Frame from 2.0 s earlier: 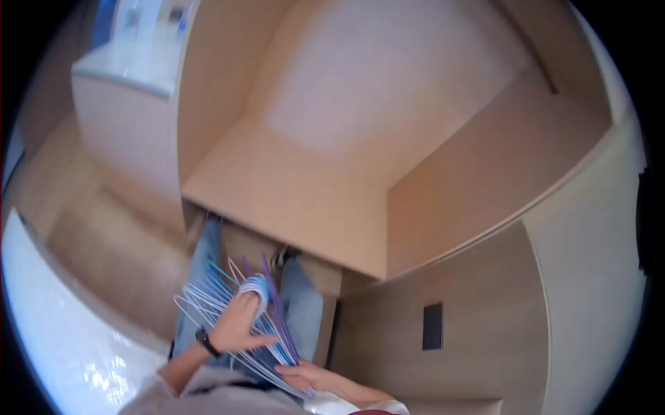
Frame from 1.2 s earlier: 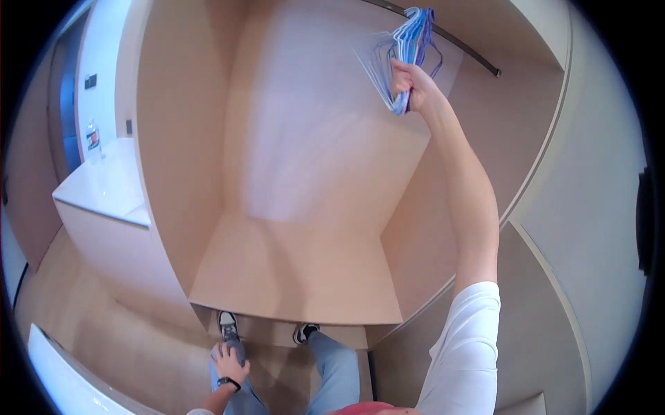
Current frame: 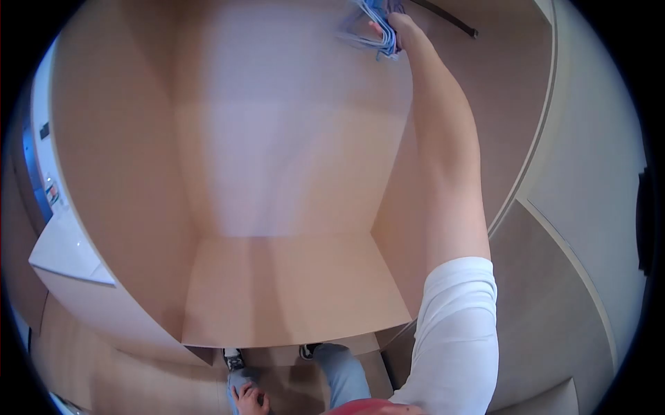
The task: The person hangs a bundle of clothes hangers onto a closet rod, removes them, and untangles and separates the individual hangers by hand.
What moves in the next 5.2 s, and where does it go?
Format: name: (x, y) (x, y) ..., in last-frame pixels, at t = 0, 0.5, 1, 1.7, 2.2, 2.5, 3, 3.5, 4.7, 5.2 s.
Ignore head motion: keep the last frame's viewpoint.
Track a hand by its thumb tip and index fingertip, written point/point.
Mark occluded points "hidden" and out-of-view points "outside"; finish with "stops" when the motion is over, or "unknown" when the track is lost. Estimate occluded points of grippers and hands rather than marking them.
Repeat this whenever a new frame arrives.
bundle of wire hangers: (374, 23) (405, 38) (398, 23) (398, 23) (393, 28) (381, 37) (394, 34) (378, 25) outside (347, 92)
left hand: (261, 392)/(255, 386) (260, 385)/(254, 384) (263, 397)/(246, 388) (261, 400)/(247, 392) (241, 393)/(227, 387) stops
right hand: (387, 15)/(375, 21) (415, 33)/(403, 40) (348, 402)/(354, 386) (441, 251)/(447, 223) (413, 32)/(451, 16) (413, 17)/(444, 11) (438, 14)/(428, 45) (379, 35)/(394, 44) (368, 11)/(378, 23) (357, 152)/(365, 144)

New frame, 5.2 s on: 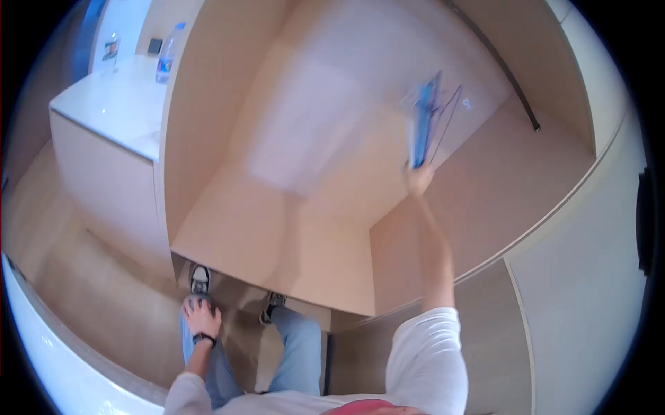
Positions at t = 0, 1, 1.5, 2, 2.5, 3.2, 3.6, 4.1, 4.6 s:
bundle of wire hangers: (426, 116) (275, 254) (276, 262) stops
bunch of purple hangers: hidden hidden (308, 270) (235, 359) (245, 353) (344, 366) (317, 346) (308, 345) (238, 355)
purple hanger: hidden hidden hidden hidden hidden (210, 367) (233, 367) (237, 373) (229, 368)
left hand: (216, 311)/(206, 305) (226, 357)/(224, 347) (229, 358)/(226, 349) (252, 380)/(236, 356) (263, 389)/(245, 360) (218, 383)/(220, 367) (228, 390)/(242, 381) (238, 397)/(249, 386) (252, 397)/(237, 372)
right hand: (410, 161)/(418, 159) (279, 291)/(284, 288) (310, 298)/(311, 296) (254, 401)/(258, 399) (249, 400)/(255, 376) (298, 387)/(316, 370) (297, 389)/(311, 371) (272, 392)/(284, 378) (250, 399)/(252, 385)

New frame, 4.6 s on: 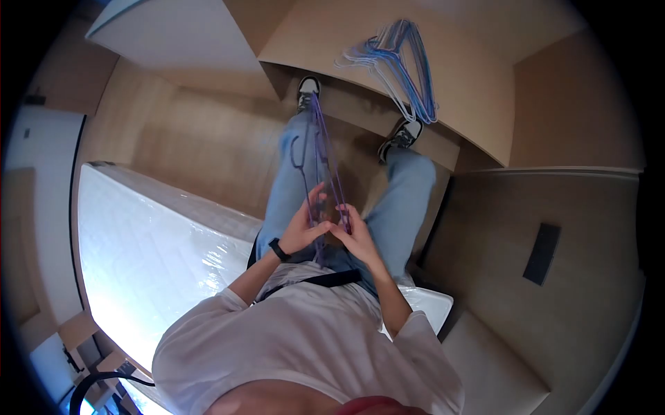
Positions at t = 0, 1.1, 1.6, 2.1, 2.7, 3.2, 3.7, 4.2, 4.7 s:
bunch of purple hangers: (328, 166) (312, 171) (304, 204) (284, 213) (286, 194) (292, 182) (272, 210) (246, 222) (275, 227)
purple hanger: hidden hidden hidden hidden (412, 64) (410, 59) (417, 62) (306, 191) (291, 219)
left hand: (329, 225)/(322, 188) (321, 198)/(282, 162) (320, 216)/(327, 199) (248, 216)/(261, 198) (259, 199)/(259, 219) (277, 162)/(273, 182) (267, 195)/(265, 213) (294, 203)/(295, 167) (303, 234)/(304, 214)
right hand: (330, 228)/(339, 210) (332, 250)/(341, 211) (329, 275)/(329, 242) (385, 173)/(390, 161) (421, 105)/(425, 100) (419, 98)/(420, 92) (430, 113)/(431, 109) (384, 231)/(382, 226) (360, 207)/(363, 180)

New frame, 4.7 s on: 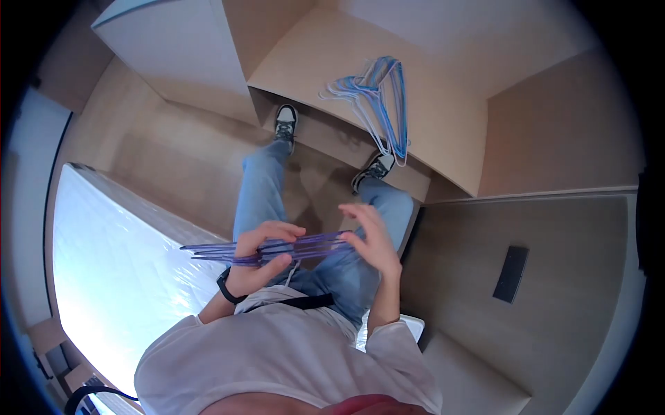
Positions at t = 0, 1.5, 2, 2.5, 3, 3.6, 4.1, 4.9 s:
bunch of purple hangers: (265, 251) (260, 261) (284, 268) (267, 255) (290, 263) (245, 233) (246, 252) (276, 225)
pink hanger: (393, 104) (309, 221) (320, 253) (287, 244) (321, 253) (254, 229) (244, 249) (304, 183)
teal hanger: hidden (387, 107) (387, 107) (387, 107) (387, 107) (387, 107) (387, 107) (384, 91)
left hand: (292, 258)/(293, 240) (306, 249)/(295, 197) (293, 265)/(291, 232) (300, 267)/(297, 234) (290, 259)/(289, 235) (249, 226)/(248, 224) (275, 253)/(273, 249) (278, 259)/(287, 199)
right hand: (340, 235)/(345, 210) (381, 261)/(392, 268) (368, 392)/(342, 372) (371, 409)/(329, 405) (314, 335)/(275, 309) outside outside (384, 147)/(392, 138)

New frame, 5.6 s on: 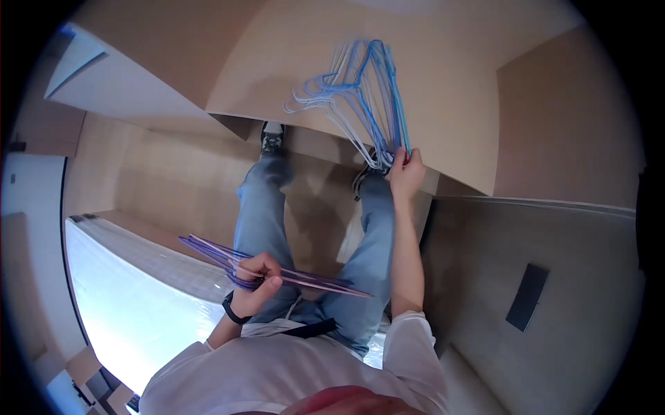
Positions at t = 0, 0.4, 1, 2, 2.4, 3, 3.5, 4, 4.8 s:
bunch of purple hangers: (260, 270) (211, 312) (219, 346) (213, 350) (219, 358) (229, 347) (236, 358) (218, 357) (232, 328)
pink hanger: (281, 274) (225, 310) (219, 338) (209, 340) (222, 351) (241, 342) (242, 317) (221, 345) (229, 323)
teal hanger: (379, 93) (347, 172) (243, 306) (227, 318) (238, 325) (251, 323) (243, 315) (222, 342) (226, 326)
left hand: (281, 280)/(273, 278) (255, 321)/(226, 272) (266, 358)/(229, 297) (199, 358)/(178, 289) (216, 369)/(194, 295) (202, 364)/(211, 286) (178, 376)/(202, 287) (268, 370)/(210, 308) (306, 366)/(301, 348)
right hand: (402, 150)/(403, 158) (363, 246)/(363, 250) (322, 313)/(331, 299) (322, 312)/(319, 308) (323, 312)/(321, 305) (342, 323)/(343, 315) (340, 302)/(334, 296) (321, 334)/(319, 296) (282, 326)/(281, 316)

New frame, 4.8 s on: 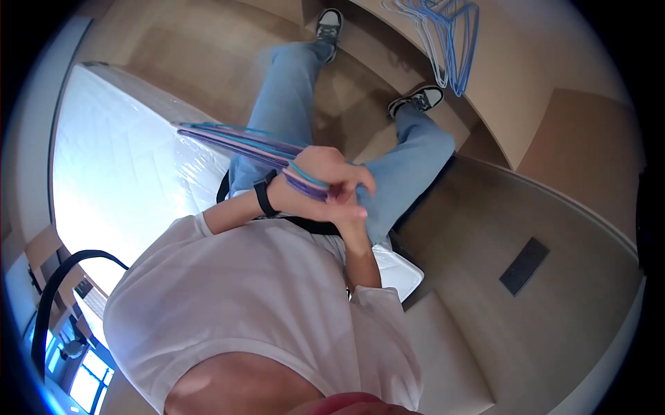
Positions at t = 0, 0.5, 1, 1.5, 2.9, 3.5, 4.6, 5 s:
bunch of purple hangers: (265, 158) (297, 118) (287, 101) (347, 51) (281, 148) (297, 138) (296, 122) (262, 178)
pink hanger: (265, 149) (305, 108) (301, 90) (353, 42) (283, 140) (308, 123) (304, 118) hidden
teal hanger: (268, 144) (311, 114) (308, 89) (361, 42) (268, 128) (296, 108) (307, 112) (262, 152)
bright blue hanger: hidden hidden (468, 28) (478, 26) (355, 128) (390, 64) (333, 66) (254, 156)
pale blue hanger: hidden hidden hidden hidden (484, 26) (484, 26) (493, 48) (393, 155)
left hand: (362, 217)/(359, 195) (370, 228)/(363, 209) (349, 146)/(359, 145) (383, 87)/(388, 92) (352, 142)/(328, 59) (375, 172)/(336, 164) (353, 139)/(340, 127) (364, 173)/(365, 104)
right hand: (318, 182)/(321, 169) (322, 183)/(326, 171) (398, 127)/(405, 118) (463, 69)/(468, 67) (410, 183)/(411, 177) (445, 148)/(432, 141) (503, 107)/(506, 112) (439, 197)/(448, 200)

